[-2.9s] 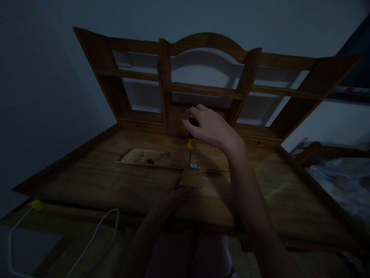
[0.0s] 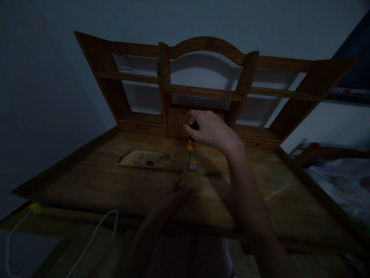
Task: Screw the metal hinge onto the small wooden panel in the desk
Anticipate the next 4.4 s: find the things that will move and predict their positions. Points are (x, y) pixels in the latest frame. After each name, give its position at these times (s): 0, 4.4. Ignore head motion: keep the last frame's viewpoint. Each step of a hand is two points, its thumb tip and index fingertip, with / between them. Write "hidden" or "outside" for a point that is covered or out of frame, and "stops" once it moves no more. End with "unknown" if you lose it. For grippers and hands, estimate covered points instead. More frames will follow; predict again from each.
yellow and black screwdriver: (191, 144) (315, 225)
left hand: (191, 186)/(188, 177) (177, 172)/(179, 153)
right hand: (185, 126)/(186, 118) (319, 243)/(318, 235)

